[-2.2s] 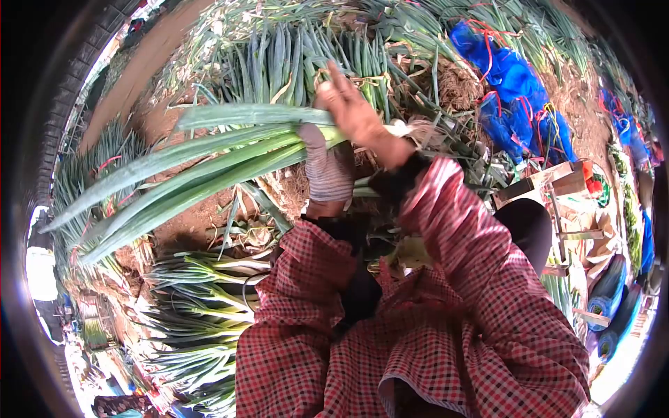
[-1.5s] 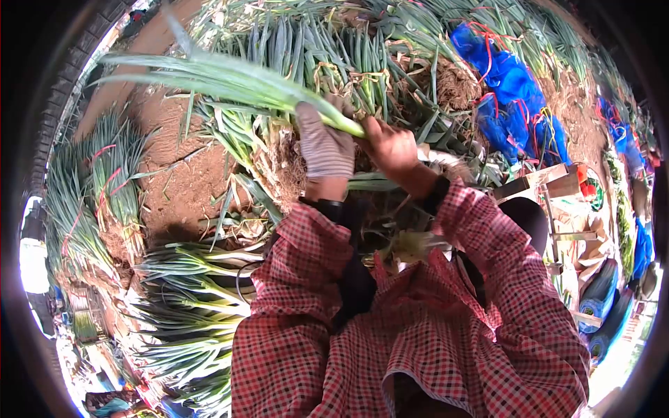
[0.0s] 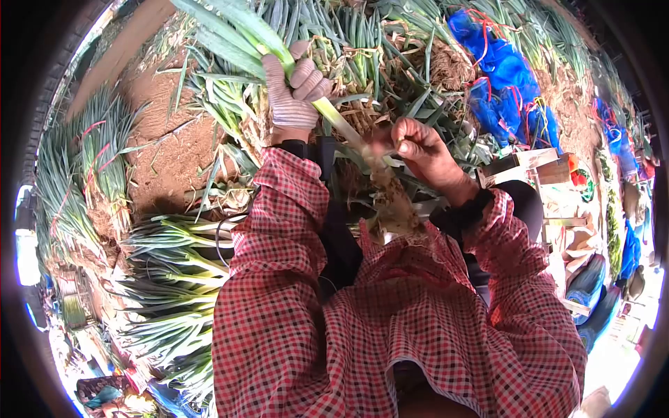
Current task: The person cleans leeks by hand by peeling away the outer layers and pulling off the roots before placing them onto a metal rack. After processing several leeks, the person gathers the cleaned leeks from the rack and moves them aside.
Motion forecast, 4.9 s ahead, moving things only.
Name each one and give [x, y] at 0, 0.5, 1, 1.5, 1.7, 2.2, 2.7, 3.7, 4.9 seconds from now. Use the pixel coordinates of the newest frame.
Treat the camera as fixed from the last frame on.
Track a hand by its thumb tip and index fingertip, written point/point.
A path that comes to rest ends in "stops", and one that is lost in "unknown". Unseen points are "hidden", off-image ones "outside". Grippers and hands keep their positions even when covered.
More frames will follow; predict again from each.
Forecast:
leek with green leaves and white stalk: [287, 65] [294, 84] [245, 126] [333, 79] [344, 72] [365, 58] [344, 61] [332, 58] hidden
left hand: [261, 63]/[307, 46] [257, 65]/[294, 57] [211, 101]/[229, 104] [326, 71]/[313, 59] [349, 68]/[339, 46] [363, 58]/[355, 38] [337, 61]/[331, 44] [288, 60]/[297, 59] [341, 86]/[349, 88]
right hand: [398, 149]/[401, 149] [381, 173]/[375, 142] [483, 255]/[477, 227] [415, 126]/[412, 98] [430, 114]/[429, 96] [439, 96]/[450, 87] [437, 98]/[442, 86] [506, 74]/[502, 76] unknown

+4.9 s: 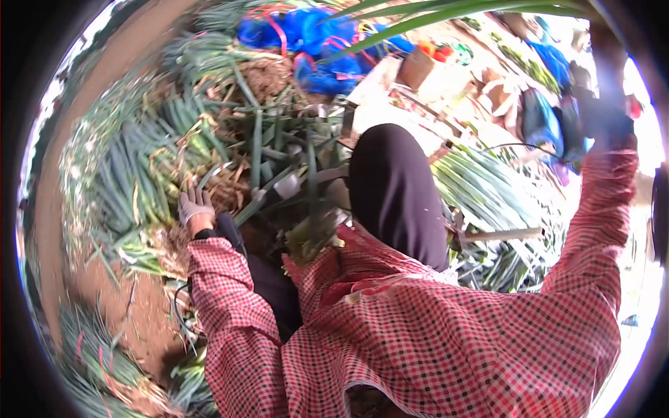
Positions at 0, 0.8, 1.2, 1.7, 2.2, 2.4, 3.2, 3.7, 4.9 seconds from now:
leek with green leaves and white stalk: [544, 5] [429, 150] [431, 146] [431, 157] hidden hidden hidden hidden hidden
leek with green leaves and white stalk: hidden hidden hidden hidden hidden hidden [128, 206] [173, 189] [176, 194]
left hand: [178, 192]/[187, 185] [350, 126]/[351, 118] [374, 131]/[376, 126] [373, 131]/[369, 132] [368, 143]/[369, 138] [262, 167]/[262, 160] [142, 223]/[148, 226] [208, 237]/[212, 238] [162, 192]/[172, 189]
right hand: [566, 18]/[552, 4] [426, 151]/[420, 137] [430, 163]/[418, 143] [448, 188]/[441, 168] [464, 149]/[460, 135] [440, 124]/[428, 120] [198, 210]/[196, 210] [239, 215]/[231, 205] [271, 213]/[257, 173]

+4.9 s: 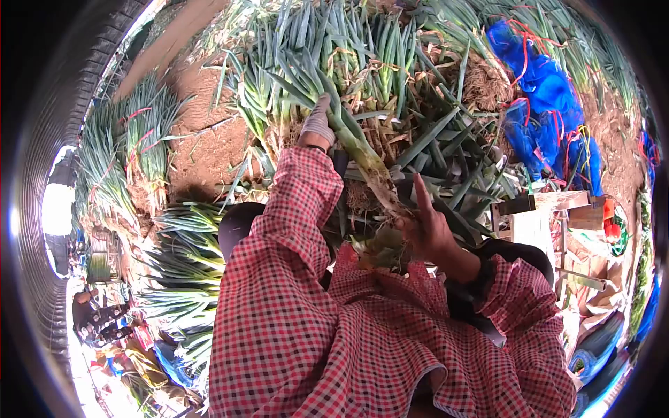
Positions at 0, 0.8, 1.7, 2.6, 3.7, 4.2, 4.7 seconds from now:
leek with green leaves and white stalk: [337, 113] [388, 120] [275, 104] [264, 114] [212, 135] [290, 112] [299, 114]
left hand: [324, 94]/[336, 99] [387, 93]/[380, 90] [274, 104]/[273, 91] [241, 101]/[265, 76] [181, 135]/[197, 111] [254, 104]/[287, 91] [261, 102]/[302, 89]
right hand: [399, 226]/[422, 179] [395, 131]/[412, 98] [329, 107]/[330, 89] [338, 120]/[347, 123] [379, 118]/[377, 98] [301, 119]/[316, 114] [310, 117]/[323, 122]

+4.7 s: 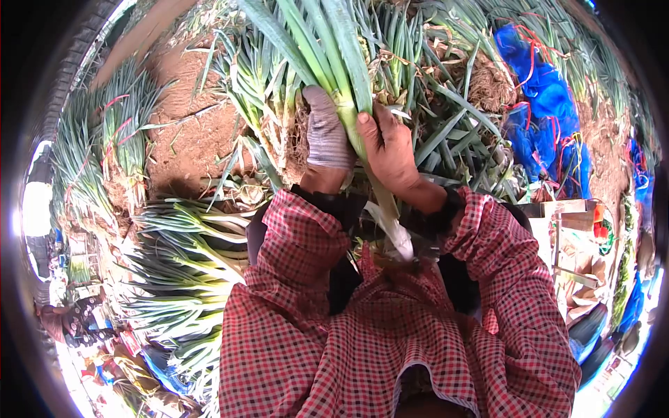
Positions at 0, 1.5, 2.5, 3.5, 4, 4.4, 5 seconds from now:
leek with green leaves and white stalk: [347, 110] [359, 106] [356, 109] [379, 129] [285, 112] [238, 151] [287, 117]
left hand: [303, 90]/[348, 79] [360, 97]/[359, 88] [357, 93]/[360, 83] [373, 123]/[384, 97] [237, 100]/[262, 72] [194, 122]/[210, 115] [267, 90]/[265, 73]
right hand: [361, 116]/[371, 122] [369, 135]/[360, 135] [372, 139]/[375, 130] [406, 159]/[413, 157] [368, 186]/[360, 148] [428, 250]/[428, 234] [353, 174]/[351, 152]

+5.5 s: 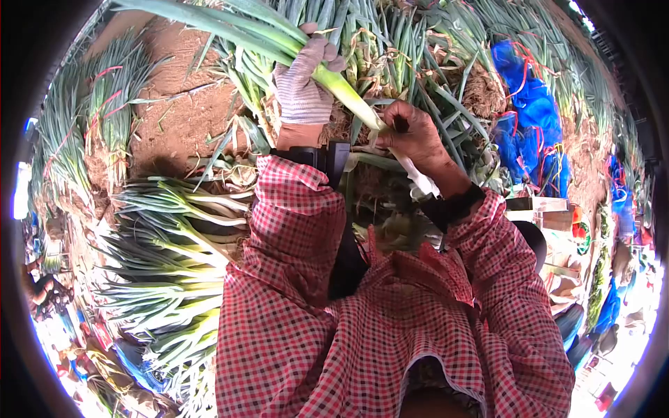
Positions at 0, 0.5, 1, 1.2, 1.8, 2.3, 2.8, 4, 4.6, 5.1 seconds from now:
leek with green leaves and white stalk: [322, 73] [291, 80] [341, 77] [339, 55] [303, 65] [305, 89] [298, 78] [316, 91] [306, 93] [303, 82]
left hand: [319, 47]/[312, 29] [270, 43]/[269, 36] [347, 54]/[321, 36] [339, 47]/[326, 29] [279, 38]/[277, 23] [240, 59]/[273, 25] [259, 45]/[292, 19] [267, 56]/[299, 62] [245, 62]/[278, 64] [238, 48]/[278, 49]
right hand: [374, 141]/[390, 128] [441, 176]/[451, 159] [429, 138]/[434, 112] [408, 124]/[416, 102] [479, 131]/[484, 122] [424, 188]/[428, 147] [409, 187]/[411, 181] [427, 162]/[430, 159] [424, 159]/[427, 149] [419, 162]/[420, 166]

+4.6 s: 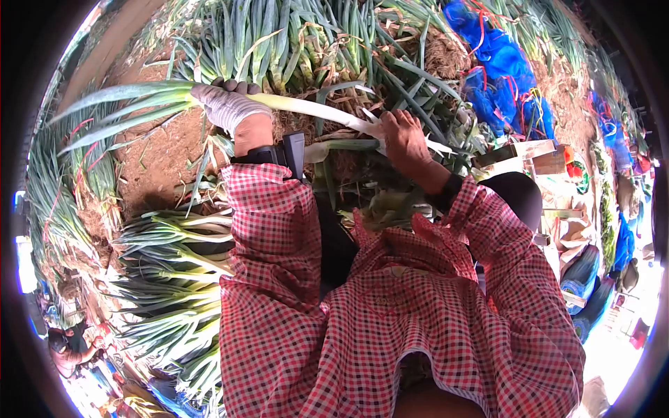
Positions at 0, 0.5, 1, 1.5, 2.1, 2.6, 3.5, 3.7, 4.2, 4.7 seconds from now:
leek with green leaves and white stalk: [251, 99] [244, 90] [238, 96] [223, 106] [247, 97] [237, 94] [251, 92] [253, 98] [243, 91] [235, 103]
left hand: [189, 89]/[220, 80] [179, 79]/[213, 68] [163, 106]/[200, 78] [155, 112]/[185, 87] [195, 78]/[224, 77] [168, 85]/[203, 70] [210, 73]/[233, 77] [207, 75]/[228, 82] [180, 77]/[212, 75] [165, 103]/[191, 94]
right hand: [384, 130]/[385, 120] [380, 134]/[383, 138] [373, 153]/[378, 153] [379, 186]/[369, 173] [391, 135]/[398, 119] [385, 158]/[383, 145] [398, 145]/[403, 124] [398, 145]/[403, 127] [391, 156]/[394, 132] [391, 174]/[384, 163]

